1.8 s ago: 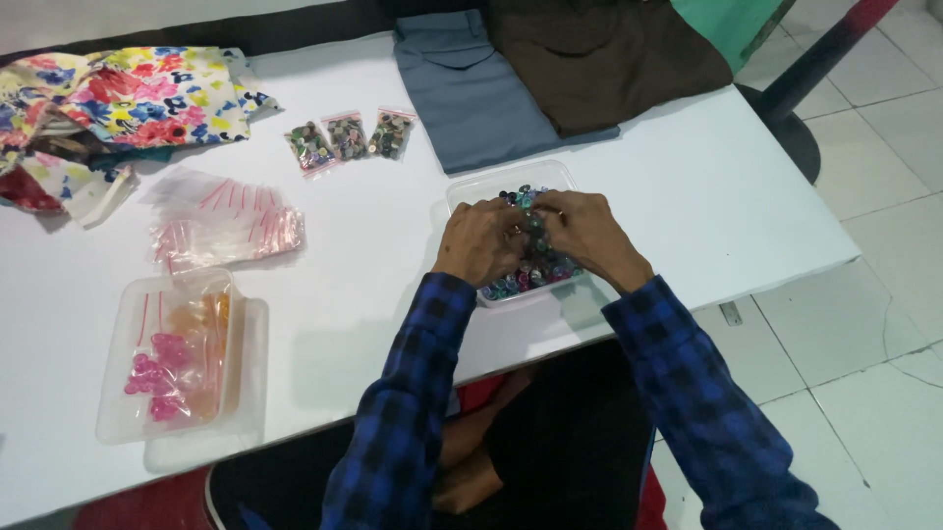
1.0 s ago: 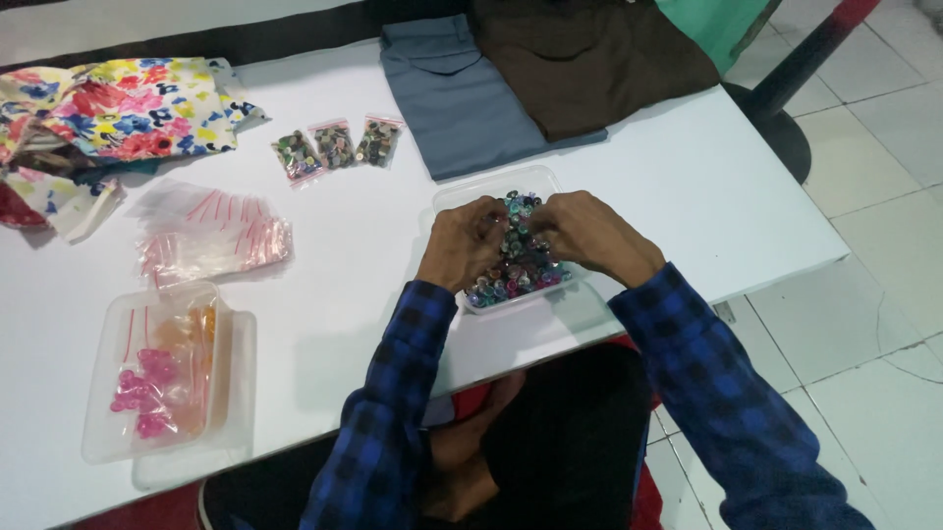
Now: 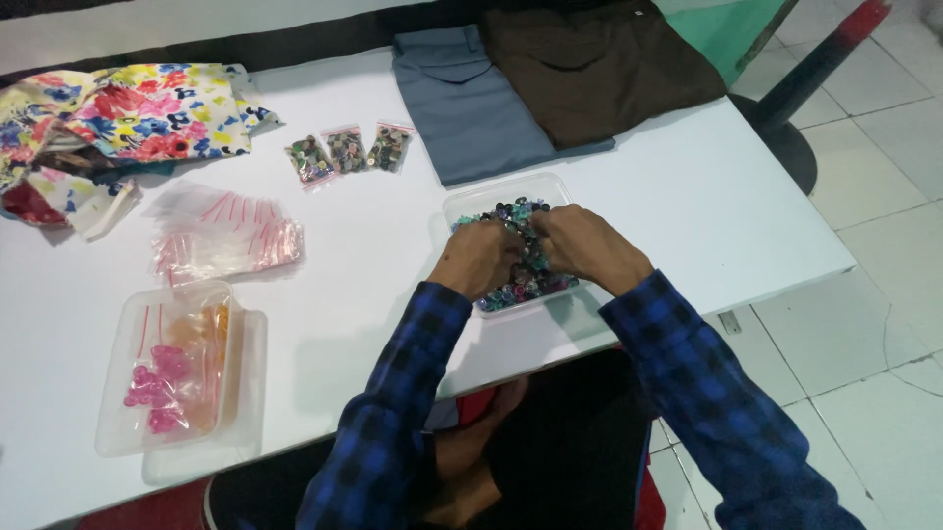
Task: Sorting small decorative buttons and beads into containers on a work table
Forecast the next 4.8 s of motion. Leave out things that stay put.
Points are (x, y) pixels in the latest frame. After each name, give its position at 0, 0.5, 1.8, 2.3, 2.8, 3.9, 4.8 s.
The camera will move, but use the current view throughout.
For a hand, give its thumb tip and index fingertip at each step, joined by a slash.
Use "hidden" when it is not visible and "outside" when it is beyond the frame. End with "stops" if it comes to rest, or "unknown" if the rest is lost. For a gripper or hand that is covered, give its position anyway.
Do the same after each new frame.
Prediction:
bunch of pink buttons: hidden hidden (517, 227) (377, 292) (376, 303) (387, 305) (390, 305)
left hand: (512, 255)/(520, 251) (512, 250)/(519, 247) (521, 239)/(512, 218) (375, 297)/(367, 288) (376, 311)/(371, 288) (374, 319)/(365, 298) (361, 323)/(337, 297)
right hand: (548, 238)/(547, 238) (562, 250)/(563, 253) (526, 232)/(517, 218) (379, 298)/(379, 291) (383, 308)/(374, 282) (378, 319)/(377, 289) (374, 334)/(385, 284)

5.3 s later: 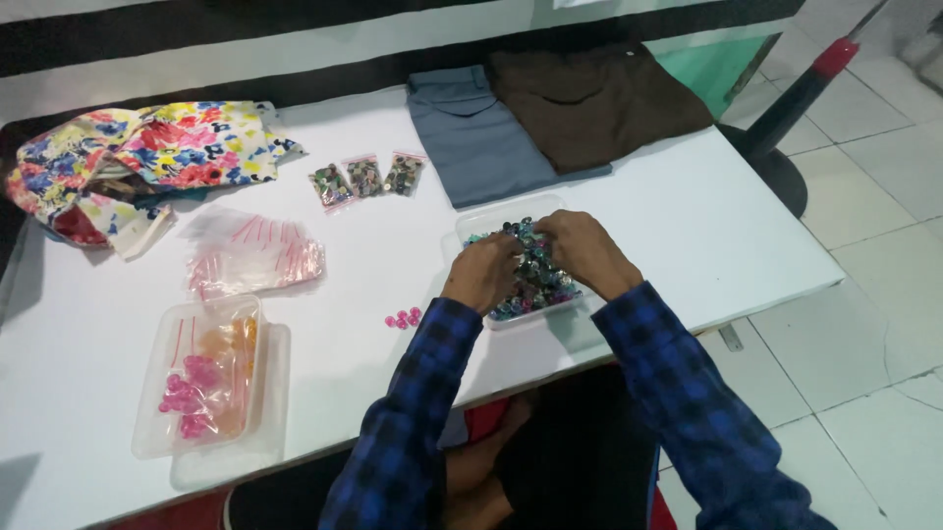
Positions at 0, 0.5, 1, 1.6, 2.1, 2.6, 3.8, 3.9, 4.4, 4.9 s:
left hand: (517, 257)/(522, 250) (520, 283)/(519, 265) (518, 246)/(519, 238) (532, 269)/(523, 254) (516, 279)/(515, 272) (522, 276)/(513, 273) (524, 257)/(530, 257) (523, 259)/(525, 259) (514, 262)/(525, 245) (504, 241)/(507, 227)
right hand: (553, 235)/(534, 228) (540, 247)/(537, 241) (550, 237)/(543, 237) (546, 242)/(540, 233) (561, 271)/(555, 268) (550, 238)/(547, 232) (563, 249)/(544, 239) (559, 244)/(540, 246) (545, 247)/(542, 241) (547, 238)/(535, 231)

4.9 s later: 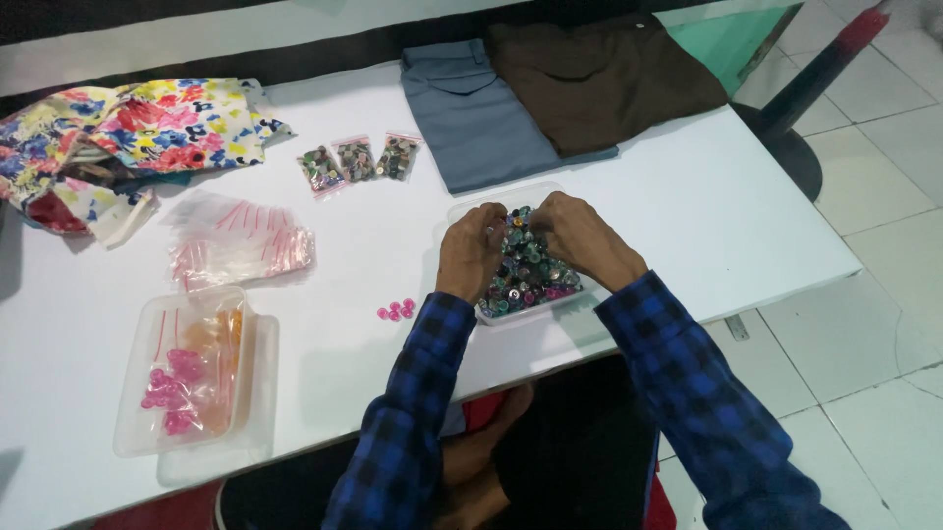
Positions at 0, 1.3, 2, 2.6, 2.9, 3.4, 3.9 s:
left hand: (500, 229)/(504, 215) (489, 213)/(489, 203) (537, 269)/(538, 267) (510, 249)/(515, 248) (516, 246)/(522, 227) (530, 235)/(520, 215) (525, 230)/(515, 212)
right hand: (546, 227)/(534, 218) (521, 259)/(517, 245) (558, 240)/(549, 231) (554, 254)/(536, 255) (543, 240)/(527, 237) (537, 237)/(534, 199) (523, 231)/(519, 211)

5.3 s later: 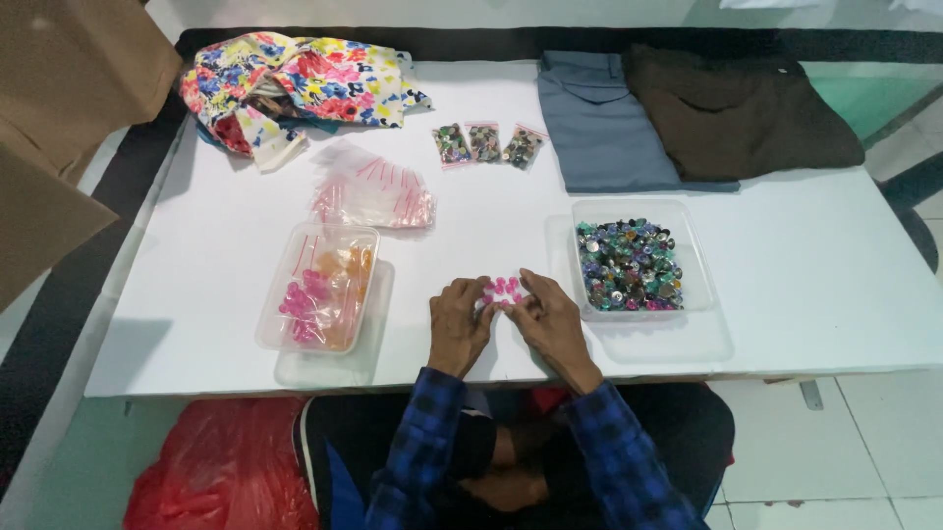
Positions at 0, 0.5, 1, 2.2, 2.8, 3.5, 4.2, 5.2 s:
small clear zip bag: hidden hidden hidden hidden (394, 206) (447, 253) (477, 277) (516, 307)
left hand: (497, 305)/(490, 282) (496, 303)/(491, 282) (477, 292)/(460, 269) (403, 262)/(385, 233) (409, 253)/(384, 232) (444, 257)/(434, 259) (480, 280)/(479, 277) (502, 316)/(521, 294)
right hand: (508, 307)/(523, 272) (502, 303)/(504, 275) (494, 292)/(505, 269) (365, 183)/(363, 180) (400, 184)/(387, 177) (468, 255)/(459, 249) (491, 291)/(472, 282) (540, 319)/(525, 324)

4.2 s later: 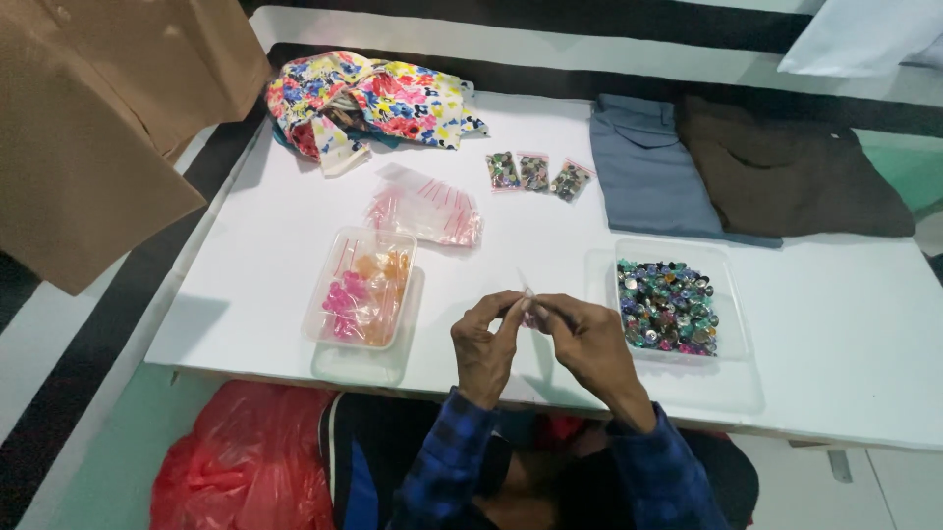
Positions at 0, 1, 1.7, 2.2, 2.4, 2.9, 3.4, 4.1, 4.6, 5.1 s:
small clear zip bag: (526, 297) (562, 330) (585, 342) (578, 345) (578, 344) (565, 361) (565, 368) (570, 406) (583, 412) (546, 364)
left hand: (528, 301)/(527, 297) (547, 337)/(569, 318) (565, 352)/(593, 349) (565, 353)/(574, 352) (563, 364)/(577, 341) (540, 372)/(555, 376) (557, 395)/(564, 377) (558, 408)/(564, 389) (569, 408)/(566, 401) (540, 371)/(538, 357)
right hand: (539, 312)/(521, 301) (583, 345)/(569, 347) (601, 354)/(591, 347) (607, 347)/(588, 346) (614, 356)/(583, 345) (623, 395)/(583, 369) (599, 397)/(582, 386) (603, 397)/(585, 391) (608, 396)/(600, 401) (569, 362)/(570, 366)

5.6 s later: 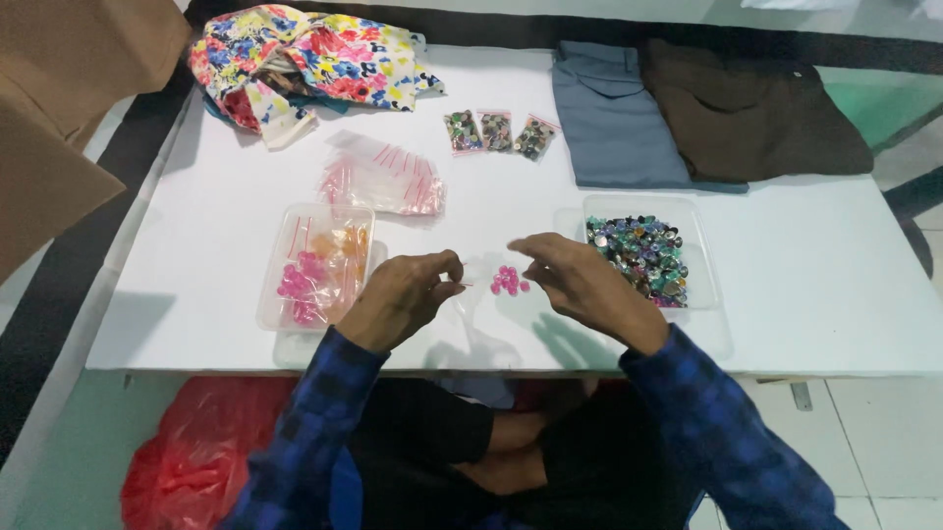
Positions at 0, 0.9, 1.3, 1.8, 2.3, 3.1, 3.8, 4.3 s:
left hand: (460, 286)/(455, 282) (466, 283)/(469, 269) (469, 284)/(472, 269) (472, 283)/(475, 267) (453, 277)/(452, 264) (464, 281)/(469, 268) (453, 277)/(455, 263) (451, 278)/(453, 267)
right hand: (523, 273)/(509, 247) (529, 280)/(527, 265) (496, 268)/(485, 249) (490, 272)/(479, 256) (512, 285)/(511, 262) (489, 269)/(481, 249) (513, 262)/(500, 245) (508, 283)/(507, 273)

